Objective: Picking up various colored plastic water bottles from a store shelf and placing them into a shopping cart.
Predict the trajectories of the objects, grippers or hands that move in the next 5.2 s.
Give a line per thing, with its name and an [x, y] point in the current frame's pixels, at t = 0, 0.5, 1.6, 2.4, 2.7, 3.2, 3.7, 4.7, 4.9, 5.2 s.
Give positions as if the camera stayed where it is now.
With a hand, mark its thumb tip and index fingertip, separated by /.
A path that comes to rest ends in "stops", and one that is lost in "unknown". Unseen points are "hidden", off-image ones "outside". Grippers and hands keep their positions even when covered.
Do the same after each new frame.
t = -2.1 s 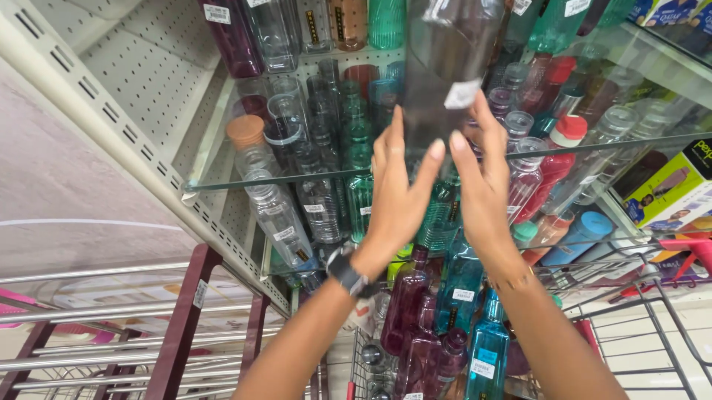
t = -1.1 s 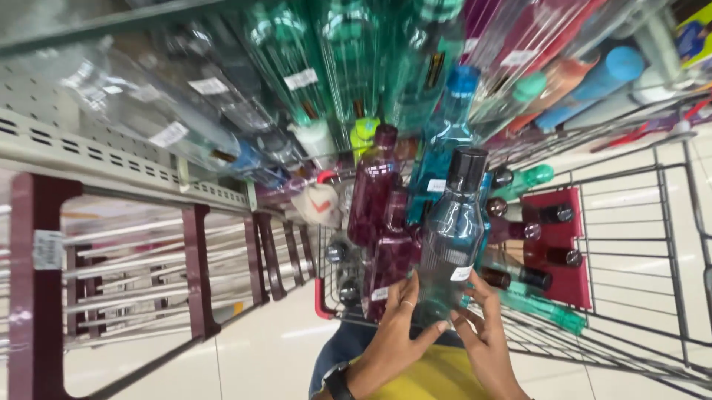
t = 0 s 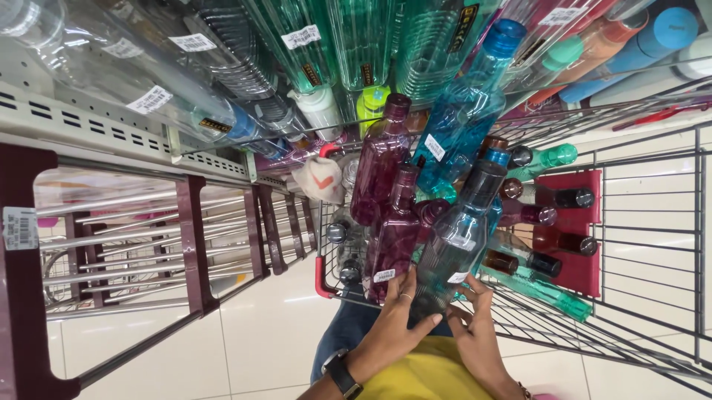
left hand: [439, 318]/[408, 266] [436, 315]/[411, 268] [437, 302]/[414, 253] [344, 75]/outside unknown
right hand: [450, 313]/[468, 275] [452, 311]/[468, 274] [462, 279]/[489, 248] unknown

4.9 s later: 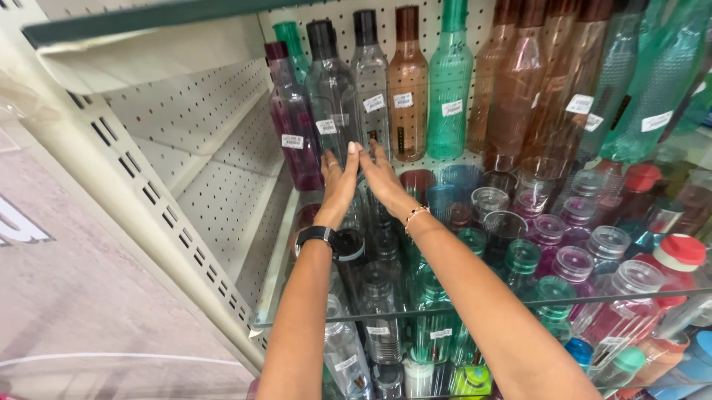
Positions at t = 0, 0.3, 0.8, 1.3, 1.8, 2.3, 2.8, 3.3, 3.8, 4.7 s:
clear square bottle with black cap: [333, 98] [334, 97] [338, 102] [349, 117] [359, 127] [384, 150] [425, 201] [561, 313] outside outside
left hand: [352, 146]/[326, 150] [352, 145]/[327, 151] [355, 149]/[333, 155] [365, 171]/[339, 171] [370, 196]/[345, 187] [388, 241]/[360, 217] [430, 311]/[389, 259] outside/[481, 388] outside outside
right hand: [359, 146]/[373, 139] [358, 143]/[373, 137] [353, 152]/[375, 139] [366, 176]/[385, 155] [377, 205]/[393, 170] [395, 246]/[419, 204] [430, 293]/[453, 246] outside/[581, 377] outside outside

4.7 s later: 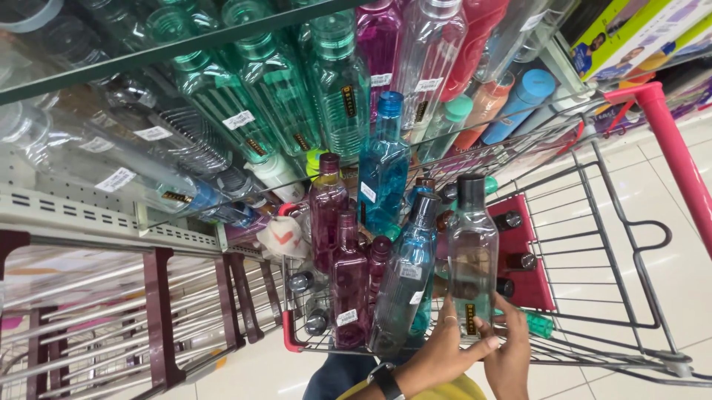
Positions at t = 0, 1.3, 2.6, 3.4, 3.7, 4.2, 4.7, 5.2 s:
clear square bottle with black cap: [472, 258] [453, 231] stops
left hand: [496, 343]/[461, 292] [394, 257]/[387, 232] [484, 127]/[416, 35] outside outside outside outside outside
right hand: [478, 321]/[493, 294] [485, 265]/[483, 238] [509, 153]/[588, 17] outside outside outside outside outside

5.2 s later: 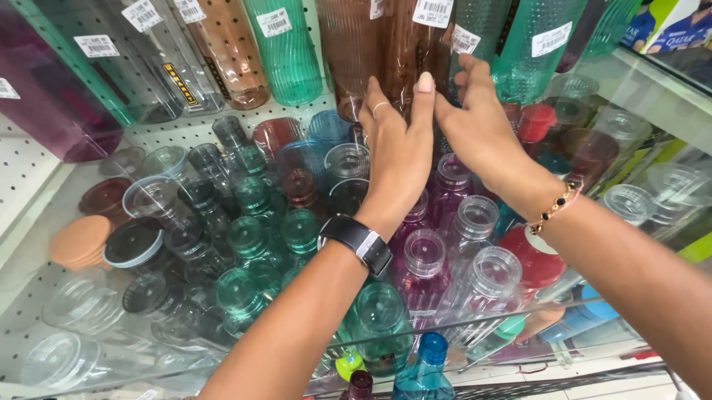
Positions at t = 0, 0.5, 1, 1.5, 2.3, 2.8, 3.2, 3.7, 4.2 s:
brown bottle with barcode sticker: [421, 50] [417, 55] [422, 60] [443, 101] [567, 305] [536, 217] [653, 373] outside outside
left hand: [427, 81]/[368, 80] [418, 77]/[370, 78] [421, 83]/[381, 89] [430, 126]/[387, 120] [465, 265]/[407, 206] [465, 230]/[397, 176] [520, 314]/[424, 220] outside outside
right hand: [431, 90]/[464, 56] [425, 97]/[452, 54] [428, 114]/[464, 66] [436, 166]/[470, 99] [484, 295]/[503, 188] [472, 256]/[509, 158] [508, 301]/[549, 196] outside outside

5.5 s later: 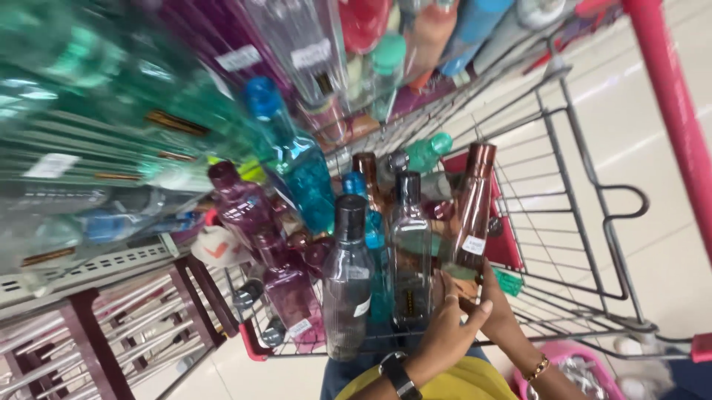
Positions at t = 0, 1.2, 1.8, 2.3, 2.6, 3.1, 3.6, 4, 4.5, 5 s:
brown bottle with barcode sticker: [471, 222] [499, 264] stops
left hand: [487, 306]/[445, 275] [447, 257]/[400, 199] [445, 255]/[400, 195] [439, 261]/[392, 198] [434, 261]/[388, 197] [429, 261]/[386, 197] [426, 264]/[384, 200] [424, 263]/[380, 197] [417, 267]/[372, 201] unknown
right hand: [455, 300]/[472, 255] [452, 228]/[491, 182] [451, 231]/[484, 182] [441, 232]/[478, 183] [437, 233]/[471, 182] [436, 232]/[469, 182] [433, 234]/[465, 182] [429, 236]/[461, 183] [421, 241]/[455, 185] unknown

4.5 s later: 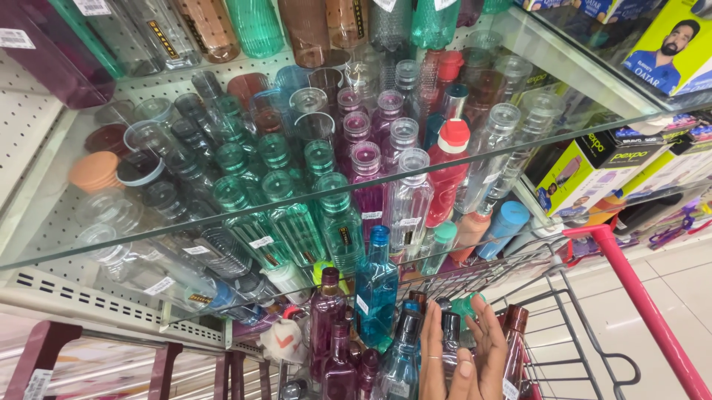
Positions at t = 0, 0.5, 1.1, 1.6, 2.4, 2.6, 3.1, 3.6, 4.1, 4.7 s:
brown ribbed bottle with brown cap: [307, 31] [307, 31] [307, 31] [307, 31] outside outside outside [340, 51] [366, 126] [486, 268]
left hand: [461, 357]/[432, 308] [455, 262]/[398, 187] [373, 66]/[291, 24] [330, 18]/[269, 22] [313, 2]/[283, 8] [322, 16]/[298, 1] [341, 86]/[300, 56] [365, 148]/[303, 100] [391, 197]/[320, 137] [498, 386]/[440, 316]
right hand: [464, 348]/[490, 308] [450, 240]/[495, 180] [366, 59]/outside [329, 19]/outside [320, 11]/outside [329, 27]/[345, 4] [345, 89]/[364, 45] [365, 143]/[387, 77] [388, 202]/[414, 122] [494, 385]/[518, 322]

